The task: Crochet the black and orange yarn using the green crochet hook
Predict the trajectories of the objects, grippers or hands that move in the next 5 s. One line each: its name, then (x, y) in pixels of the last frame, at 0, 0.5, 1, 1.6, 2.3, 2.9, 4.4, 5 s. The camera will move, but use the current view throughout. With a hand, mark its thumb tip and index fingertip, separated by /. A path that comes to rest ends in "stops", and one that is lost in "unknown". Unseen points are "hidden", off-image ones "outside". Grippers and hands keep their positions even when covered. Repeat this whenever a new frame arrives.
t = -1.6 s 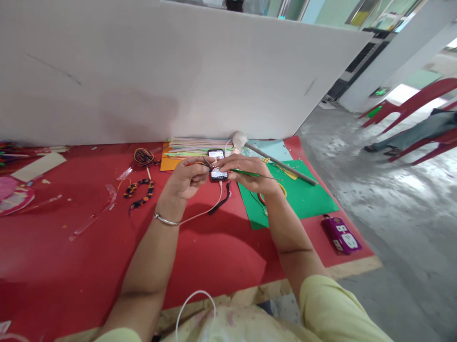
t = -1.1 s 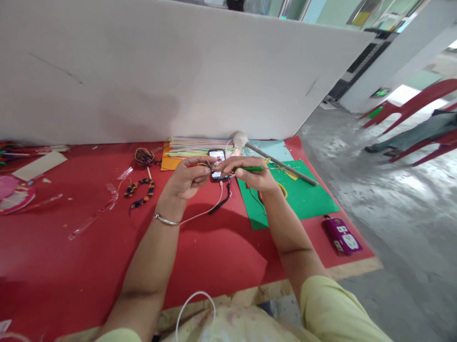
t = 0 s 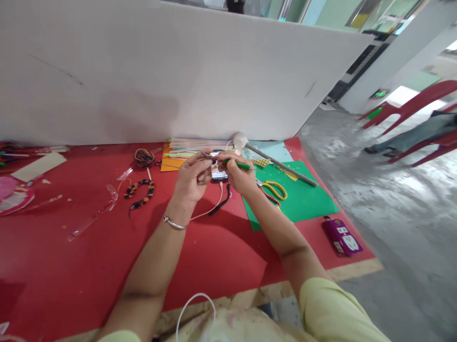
green crochet hook: (237, 164) (241, 165) (244, 167) (247, 172) (248, 173) (243, 170) (242, 165) (241, 167)
small black and orange yarn crochet piece: (213, 160) (213, 164) (212, 164) (211, 169) (210, 170) (214, 169) (209, 165) (216, 175)
left hand: (214, 162)/(213, 153) (213, 165)/(212, 156) (211, 167)/(211, 158) (209, 172)/(214, 161) (211, 175)/(213, 162) (218, 172)/(215, 155) (202, 156)/(210, 153) (217, 180)/(217, 160)
right hand: (228, 161)/(218, 160) (229, 167)/(218, 162) (229, 173)/(221, 165) (231, 181)/(221, 174) (231, 182)/(222, 174) (227, 174)/(217, 170) (231, 169)/(223, 167) (227, 171)/(220, 171)

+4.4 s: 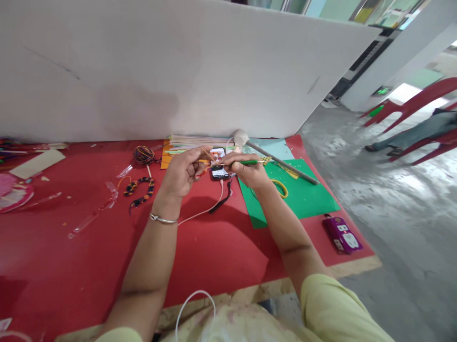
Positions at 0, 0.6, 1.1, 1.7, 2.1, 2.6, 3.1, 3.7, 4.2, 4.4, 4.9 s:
green crochet hook: (244, 162) (242, 164) (235, 160) (238, 162) (241, 162) (236, 170) (244, 160) (249, 161) (249, 163) (247, 165) (250, 159)
small black and orange yarn crochet piece: (210, 162) (217, 173) (219, 168) (214, 156) (217, 158) (216, 159) (217, 166) (218, 167) (218, 169) (216, 167) (217, 164)
left hand: (203, 153)/(212, 150) (218, 178)/(219, 157) (218, 173)/(224, 158) (215, 160)/(210, 140) (216, 163)/(216, 143) (216, 164)/(210, 137) (217, 169)/(221, 146) (213, 171)/(220, 152) (211, 170)/(221, 153) (210, 168)/(219, 152) (213, 164)/(216, 150)
right hand: (232, 166)/(224, 164) (229, 169)/(222, 168) (228, 157)/(221, 164) (225, 156)/(218, 155) (230, 157)/(221, 156) (223, 163)/(219, 156) (234, 157)/(225, 161) (235, 165)/(228, 168) (234, 168)/(227, 169) (231, 169)/(222, 169) (233, 157)/(224, 160)

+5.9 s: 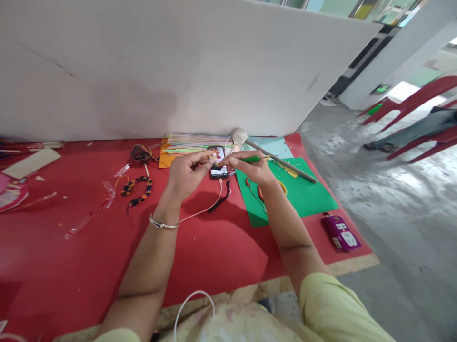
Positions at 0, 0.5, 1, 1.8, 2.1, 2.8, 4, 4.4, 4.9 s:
green crochet hook: (247, 160) (238, 172) (242, 176) (248, 163) (240, 163) (242, 162) (251, 167) (253, 169) (242, 162)
small black and orange yarn crochet piece: (215, 165) (211, 161) (209, 165) (213, 168) (214, 157) (213, 164) (218, 172) stops
left hand: (212, 164)/(215, 153) (211, 161)/(211, 148) (209, 166)/(210, 156) (215, 165)/(216, 163) (215, 157)/(213, 146) (213, 167)/(217, 156) (218, 173)/(217, 161) stops
right hand: (230, 160)/(222, 163) (219, 171)/(213, 167) (219, 177)/(211, 169) (231, 165)/(223, 168) (225, 161)/(217, 158) (231, 167)/(220, 163) (237, 174)/(226, 172) (240, 176)/(226, 176) (241, 157)/(227, 168)

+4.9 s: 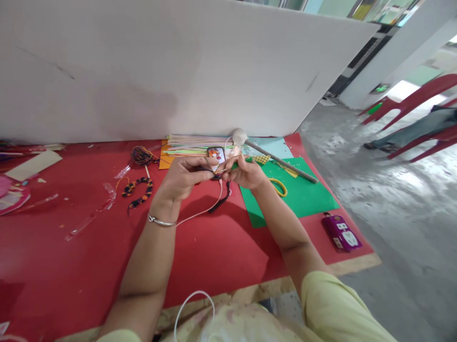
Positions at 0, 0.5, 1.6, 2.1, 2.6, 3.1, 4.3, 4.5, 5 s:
small black and orange yarn crochet piece: (216, 175) (214, 160) (212, 170) (213, 176) (215, 170) (219, 160) (213, 156) (211, 161) (218, 161)
left hand: (216, 176)/(216, 164) (215, 160)/(211, 147) (210, 173)/(214, 162) (209, 176)/(217, 168) (215, 166)/(216, 153) (215, 159)/(215, 154) (211, 161)/(212, 149) (212, 162)/(212, 150) (218, 163)/(217, 151)
right hand: (240, 158)/(227, 169) (223, 164)/(215, 158) (235, 172)/(221, 171) (240, 171)/(227, 176) (230, 159)/(217, 163) (229, 156)/(219, 157) (228, 152)/(219, 155) (224, 158)/(216, 161) (224, 162)/(218, 154)

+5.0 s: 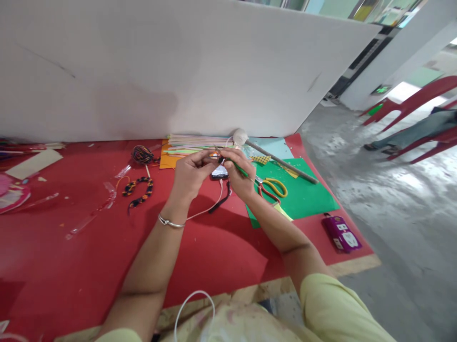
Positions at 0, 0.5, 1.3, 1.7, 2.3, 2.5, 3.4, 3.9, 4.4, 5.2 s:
green crochet hook: (238, 168) (243, 160) (241, 165) (243, 163) (246, 161) (247, 161) (245, 160) (244, 163) (236, 172) (230, 170)
small black and orange yarn crochet piece: (218, 161) (217, 171) (219, 171) (218, 171) (219, 173) (220, 174) (219, 175) (216, 174) (212, 169) (211, 162)
left hand: (219, 163)/(218, 151) (217, 174)/(218, 165) (221, 169)/(222, 162) (223, 174)/(221, 168) (218, 173)/(218, 168) (218, 174)/(219, 169) (217, 175)/(218, 170) (216, 174)/(218, 169) (212, 170)/(213, 168) (212, 165)/(209, 160)
right hand: (225, 162)/(219, 154) (233, 159)/(225, 165) (224, 167)/(217, 169) (228, 164)/(220, 164) (233, 164)/(226, 167) (233, 166)/(226, 169) (232, 163)/(224, 167) (228, 165)/(222, 170) (221, 175)/(215, 175) (216, 177)/(209, 170)

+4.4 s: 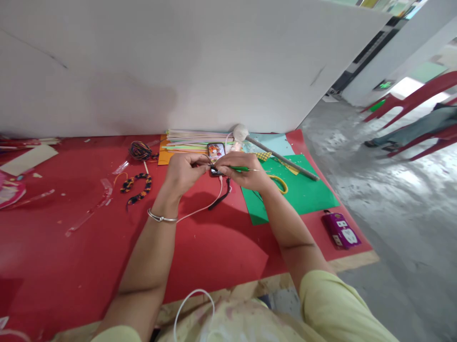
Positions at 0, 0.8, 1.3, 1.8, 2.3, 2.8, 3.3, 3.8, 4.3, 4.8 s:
green crochet hook: (237, 168) (231, 167) (248, 165) (239, 163) (246, 160) (255, 162) (256, 164) (257, 164) (244, 162) (245, 163)
small black and orange yarn crochet piece: (212, 165) (211, 157) (215, 168) (216, 161) (217, 157) (217, 163) (221, 164) (217, 166) (217, 152) (217, 154)
left hand: (212, 167)/(213, 164) (212, 161)/(209, 155) (214, 169)/(212, 164) (216, 161)/(216, 149) (217, 163)/(217, 152) (215, 166)/(216, 158) (222, 164)/(220, 156) (217, 164)/(216, 159) (217, 155)/(214, 144) (220, 156)/(216, 147)
right hand: (221, 171)/(215, 172) (217, 173)/(209, 166) (231, 170)/(222, 170) (226, 161)/(215, 161) (228, 164)/(221, 155) (235, 170)/(226, 163) (235, 171)/(227, 165) (237, 171)/(229, 167) (224, 161)/(217, 154) (227, 162)/(220, 155)

